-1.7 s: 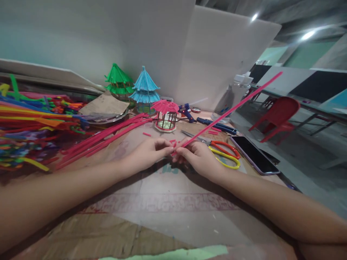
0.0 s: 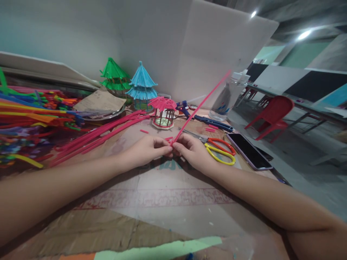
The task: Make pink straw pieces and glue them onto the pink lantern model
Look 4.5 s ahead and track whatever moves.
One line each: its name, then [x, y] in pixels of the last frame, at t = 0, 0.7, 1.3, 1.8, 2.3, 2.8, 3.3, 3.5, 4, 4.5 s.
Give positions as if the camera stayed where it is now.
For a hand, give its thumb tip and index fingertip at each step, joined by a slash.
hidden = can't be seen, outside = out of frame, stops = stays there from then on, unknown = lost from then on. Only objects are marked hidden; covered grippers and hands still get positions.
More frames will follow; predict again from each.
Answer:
long pink pipe cleaner: [201, 107] [199, 98] [195, 111] [194, 112] [187, 108] [196, 96] [199, 94] [194, 100] [187, 96] [184, 98]

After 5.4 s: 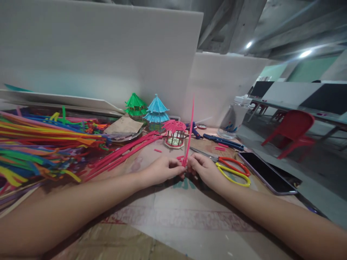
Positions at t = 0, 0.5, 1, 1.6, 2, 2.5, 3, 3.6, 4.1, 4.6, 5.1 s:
long pink pipe cleaner: [190, 132] [203, 124] [203, 127] [205, 131] [202, 134] [202, 130] [209, 124] [211, 122] [189, 110] [201, 130] [191, 118]
left hand: [189, 170]/[185, 179] [187, 171]/[184, 179] [187, 172]/[185, 180] [186, 170]/[184, 178] [185, 176]/[186, 178] [187, 176]/[186, 177] [187, 173]/[186, 177] [187, 169]/[183, 177] [188, 172]/[183, 179] stops
right hand: [187, 157]/[190, 168] [183, 164]/[183, 165] [182, 165]/[182, 165] [183, 163]/[181, 163] [184, 163]/[183, 164] [183, 164]/[182, 165] [184, 163]/[183, 164] [185, 163]/[183, 164] [184, 165]/[184, 167] [186, 161]/[186, 168] [184, 164]/[185, 166]

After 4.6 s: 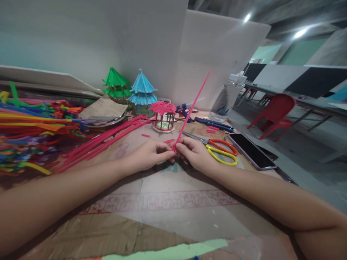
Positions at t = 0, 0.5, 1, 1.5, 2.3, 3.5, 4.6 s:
long pink pipe cleaner: [191, 110] [180, 95] [181, 99] [182, 103] [205, 86] [187, 102] [183, 104]
left hand: [177, 154]/[173, 161] [177, 155]/[173, 162] [175, 153]/[174, 161] [177, 159]/[175, 160] [173, 148]/[175, 159] [175, 152]/[175, 162] [176, 153]/[174, 161]
right hand: [176, 144]/[175, 151] [173, 148]/[175, 150] [173, 146]/[175, 149] [173, 145]/[176, 151] [173, 145]/[178, 150] [172, 147]/[176, 151] [214, 149]/[205, 142]

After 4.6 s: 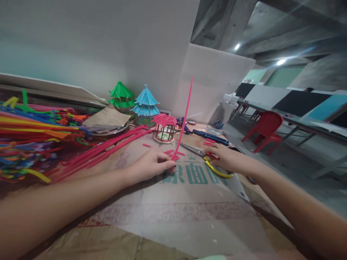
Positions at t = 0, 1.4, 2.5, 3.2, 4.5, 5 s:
long pink pipe cleaner: [185, 119] [194, 91] [238, 84] [209, 81] [233, 74] [216, 79]
scissors with yellow and orange handles: [209, 159] [204, 147] [205, 160] [205, 160] hidden [206, 161]
left hand: [177, 164]/[174, 173] [169, 143]/[167, 154] [170, 153]/[167, 163] stops
right hand: [211, 162]/[203, 154] [209, 160]/[190, 150] [203, 174]/[191, 163] [202, 177]/[191, 161] unknown

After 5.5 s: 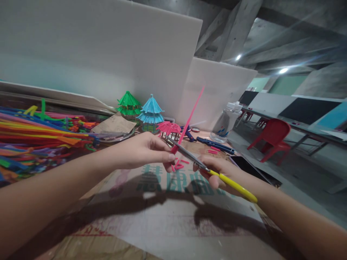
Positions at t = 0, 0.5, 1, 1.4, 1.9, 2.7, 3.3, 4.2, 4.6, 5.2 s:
long pink pipe cleaner: [190, 118] [182, 146] [182, 146] [182, 146] [185, 143] [192, 124] [206, 132] [190, 116] [187, 123] [185, 124]
scissors with yellow and orange handles: [210, 172] [201, 167] [188, 177] [190, 180] stops
small pink pipe cleaner piece: hidden [165, 147] hidden hidden hidden [169, 158] [173, 159] hidden hidden hidden
left hand: [175, 158]/[171, 171] [164, 151]/[159, 157] [163, 151]/[160, 154] [173, 161]/[173, 162] [173, 160]/[173, 162] [173, 159]/[172, 163] [174, 162]/[176, 163] [175, 163]/[177, 168] stops
right hand: [201, 184]/[195, 175] [192, 173]/[195, 165] [193, 184]/[180, 168] [191, 151]/[194, 157] [181, 139]/[185, 145] [183, 150]/[183, 154] [177, 157]/[175, 162] [175, 159]/[175, 162] stops

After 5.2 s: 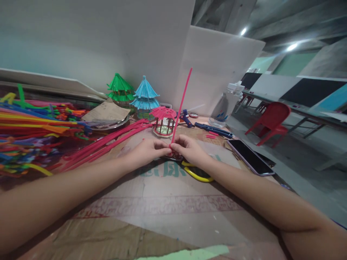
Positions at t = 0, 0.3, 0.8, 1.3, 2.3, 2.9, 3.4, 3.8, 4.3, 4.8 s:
long pink pipe cleaner: [181, 106] [176, 110] [176, 109] [178, 115] [175, 112] [180, 107] [180, 108] [179, 107] stops

